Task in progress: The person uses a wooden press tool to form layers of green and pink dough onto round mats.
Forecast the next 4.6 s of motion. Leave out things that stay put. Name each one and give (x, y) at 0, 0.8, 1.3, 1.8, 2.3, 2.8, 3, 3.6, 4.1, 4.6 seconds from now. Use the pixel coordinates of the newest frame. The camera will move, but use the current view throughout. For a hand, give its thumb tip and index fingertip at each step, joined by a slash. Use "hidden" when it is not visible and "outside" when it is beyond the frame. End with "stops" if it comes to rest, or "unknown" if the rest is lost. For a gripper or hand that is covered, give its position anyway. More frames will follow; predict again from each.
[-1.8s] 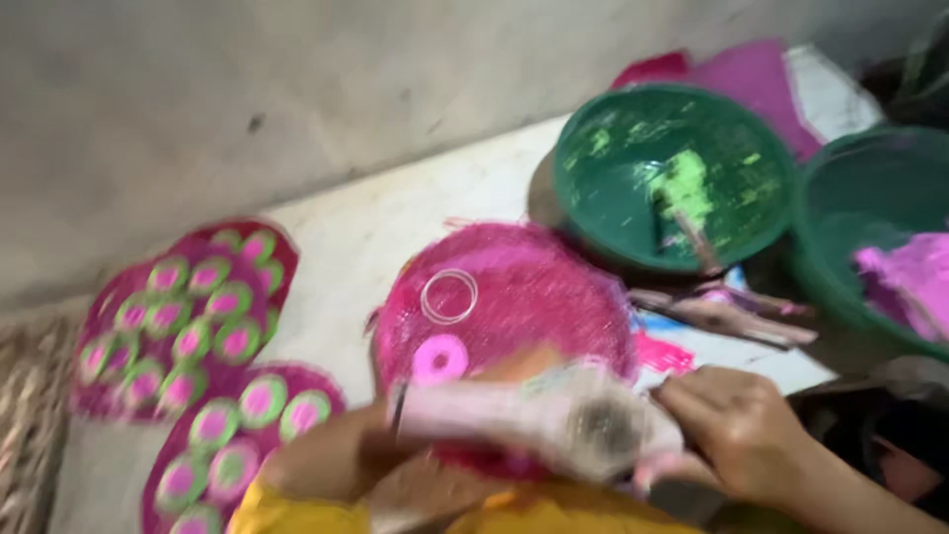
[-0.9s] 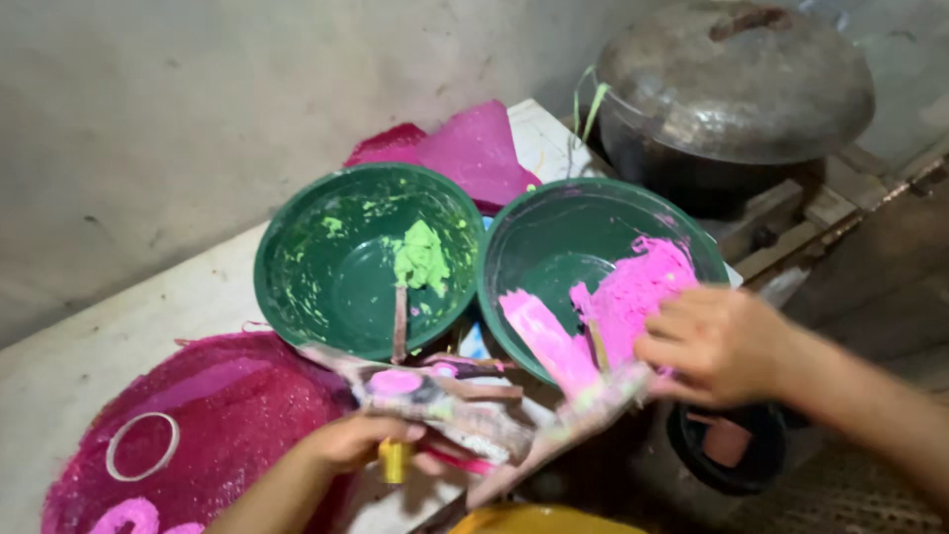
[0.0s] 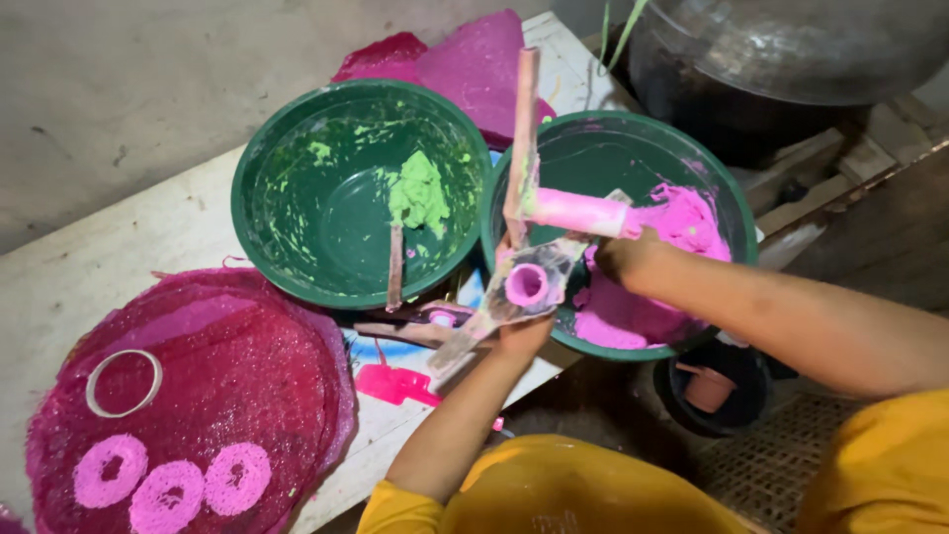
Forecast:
wooden dough press with brass nozzle: (526, 260) (490, 251) (379, 308) (251, 372) (33, 436) outside outside outside (2, 526) outside
wooden spatula coated in pink dough: (608, 284) (641, 264) (488, 317) (353, 359) (207, 392) (134, 431) (45, 485) outside outside (47, 519)
left hand: (544, 272)/(533, 243) (514, 280)/(508, 232) (431, 345)/(413, 299) (293, 376)/(263, 345) (79, 444)/outside outside outside outside outside outside
right hand: (615, 266)/(620, 270) (676, 278)/(642, 254) (557, 328)/(525, 309) (425, 357)/(393, 334) (263, 407)/(252, 378) (185, 436)/(201, 422) (116, 469)/(133, 448) outside outside (101, 518)/(104, 492)

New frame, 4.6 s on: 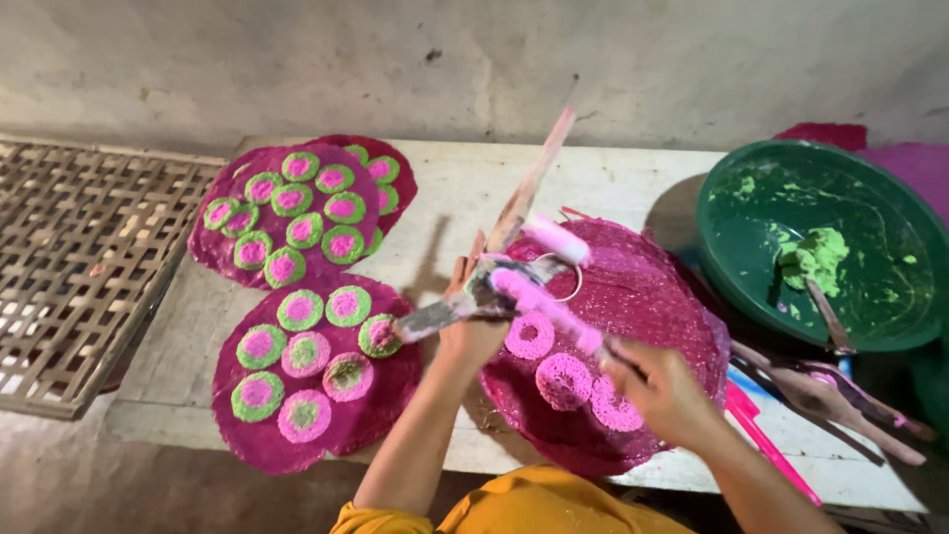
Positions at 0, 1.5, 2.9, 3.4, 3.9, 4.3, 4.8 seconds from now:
wooden dough press with brass nozzle: (497, 274) (702, 376) (672, 307) (664, 306) (630, 316) (581, 334) (551, 306)
white ring mold: (558, 277) (558, 277) (558, 277) (525, 337) (526, 336) (511, 334) (511, 334)
round magenta mesh mat with pink dough rings: (601, 341) (601, 341) (574, 339) (570, 322) stops
left hand: (509, 286)/(514, 256) (656, 432)/(665, 399) (483, 336)/(472, 322) (523, 373)/(523, 356) (524, 348)/(511, 305) (462, 279)/(499, 238) (439, 263)/(456, 239)
right hand: (603, 361)/(597, 343) (811, 378)/(852, 302) (678, 406)/(651, 346) (668, 400)/(631, 348) (668, 363)/(617, 362) (663, 353)/(628, 387) (615, 297)/(607, 337)

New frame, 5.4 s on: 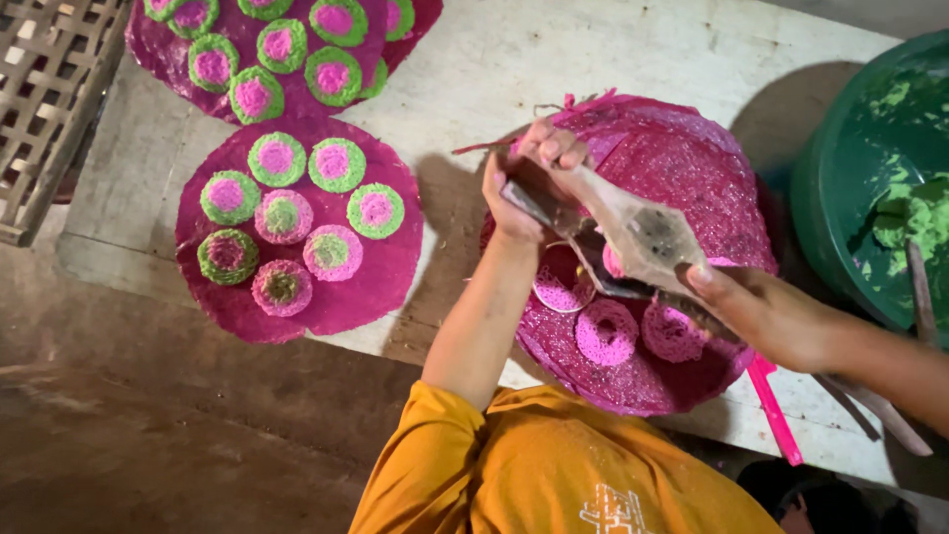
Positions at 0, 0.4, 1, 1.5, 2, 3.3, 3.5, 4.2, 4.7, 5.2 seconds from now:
wooden dough press with brass nozzle: (630, 245) (594, 248) (790, 281) (883, 316) (741, 286) (725, 250) (838, 251) (897, 281) (714, 233) (642, 192)
white ring mold: (564, 280) (564, 280) (572, 280) (663, 261) (649, 266) (649, 266) (649, 266) (635, 205) (629, 212) (629, 212)
left hand: (489, 155)/(532, 145) (456, 154)/(504, 151) (566, 326)/(579, 218) (639, 303)/(678, 203) (604, 133)/(701, 136) (610, 149)/(663, 156) (667, 256)/(665, 178) (635, 242)/(630, 139) (589, 85)/(678, 91) (501, 97)/(546, 125)
right hand: (692, 274)/(677, 293) (656, 280)/(649, 324) (912, 363)/(767, 317) outside/(819, 337) (814, 300)/(777, 308) (806, 279)/(792, 329) outside/(846, 317) outside/(833, 336) (782, 241)/(741, 294) (697, 201)/(726, 251)

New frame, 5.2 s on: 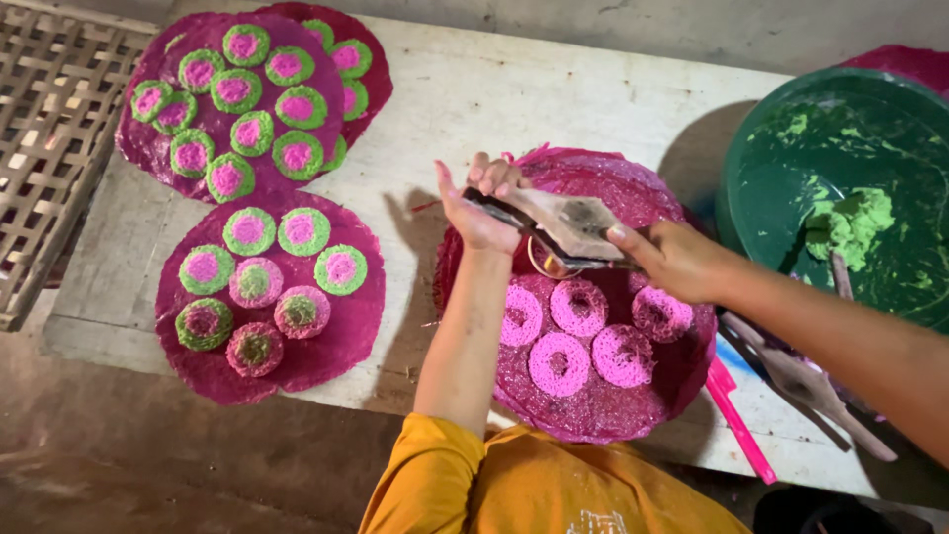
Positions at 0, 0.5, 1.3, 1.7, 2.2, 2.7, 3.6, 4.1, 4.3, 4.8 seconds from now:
wooden dough press with brass nozzle: (566, 230) (559, 206) (746, 245) (848, 317) (726, 373) outside outside outside outside outside
white ring mold: (558, 249) (558, 249) (563, 248) (621, 236) (662, 243) stops
wooden spatula coated in pink dough: hidden hidden hidden hidden outside outside outside outside (948, 435) (936, 410)
left hand: (437, 163)/(476, 182) (436, 139)/(468, 164) (554, 287)/(568, 200) (606, 271)/(627, 180) (683, 389)/(688, 360) (881, 483)/(866, 461) outside outside outside outside
right hand: (613, 234)/(652, 275) (603, 218)/(622, 241) (814, 306)/(733, 315) (890, 396)/(785, 376) (814, 471)/(811, 437) outside outside outside outside outside

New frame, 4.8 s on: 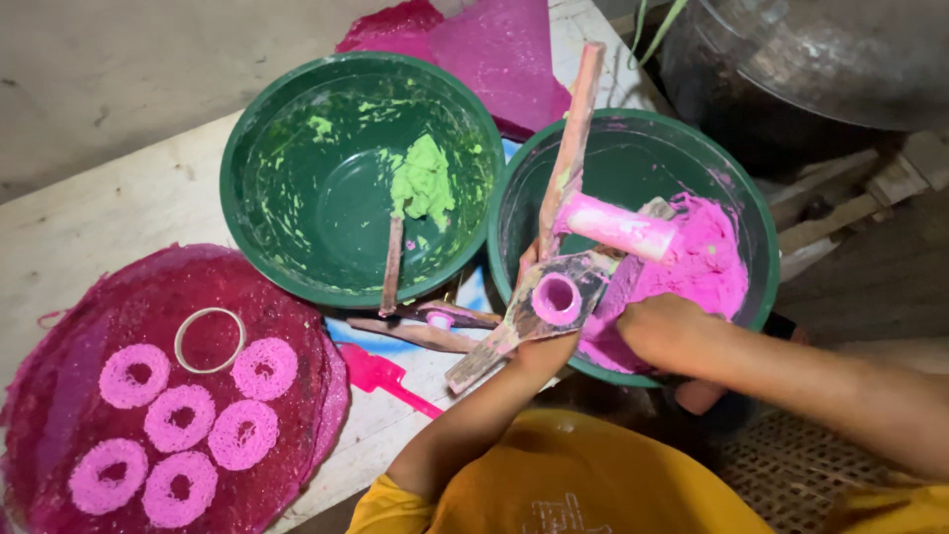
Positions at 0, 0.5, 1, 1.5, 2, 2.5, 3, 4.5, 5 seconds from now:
wooden dough press with brass nozzle: (560, 271) (399, 276) (182, 438) (1, 503) outside outside outside (166, 469) outside
wooden spatula coated in pink dough: (620, 297) (609, 262) (369, 339) (243, 379) (208, 400) (159, 399) (107, 378) hidden hidden
left hand: (592, 282)/(557, 236) (424, 292)/(388, 241) (209, 465)/(191, 420) (35, 526)/(24, 489) outside outside outside (208, 525)/(236, 481) outside
right hand: (638, 334)/(640, 335) (617, 323)/(585, 316) (226, 468)/(204, 450) outside outside outside outside (127, 474)/(145, 345) outside

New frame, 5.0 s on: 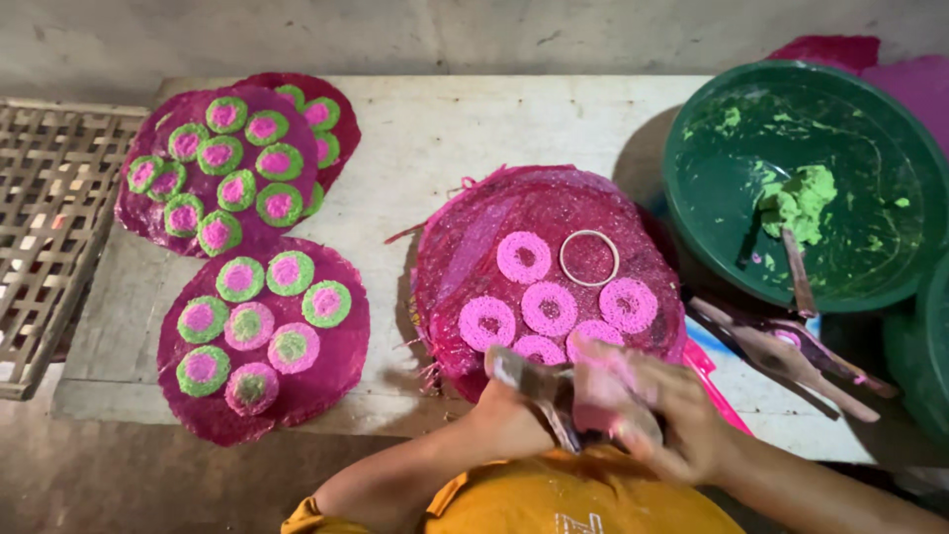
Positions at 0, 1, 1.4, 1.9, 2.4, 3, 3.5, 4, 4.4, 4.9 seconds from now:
wooden dough press with brass nozzle: (578, 398) (683, 259) (715, 292) (704, 291) (593, 327) (541, 304) (542, 287) (571, 310) (701, 279) (744, 308)
white ring mold: (589, 258) (589, 258) (589, 258) (539, 321) (529, 328) (529, 328) (529, 328) (529, 328) (536, 326) (582, 325)
left hand: (591, 442)/(605, 404) (454, 328)/(418, 280) (502, 260)/(509, 226) (525, 314)/(535, 292) (459, 261)/(494, 226) (422, 254)/(440, 242) (426, 230)/(454, 227) (447, 242)/(488, 236) (550, 359)/(511, 282) (588, 369)/(557, 287)
right hand: (616, 430)/(607, 350) (671, 374)/(643, 284) (700, 393)/(702, 295) (700, 383)/(692, 310) (683, 337)/(646, 360) (606, 304)/(610, 348) (598, 300)/(615, 339) (642, 318)/(659, 366) (793, 327)/(694, 318) (826, 367)/(713, 330)

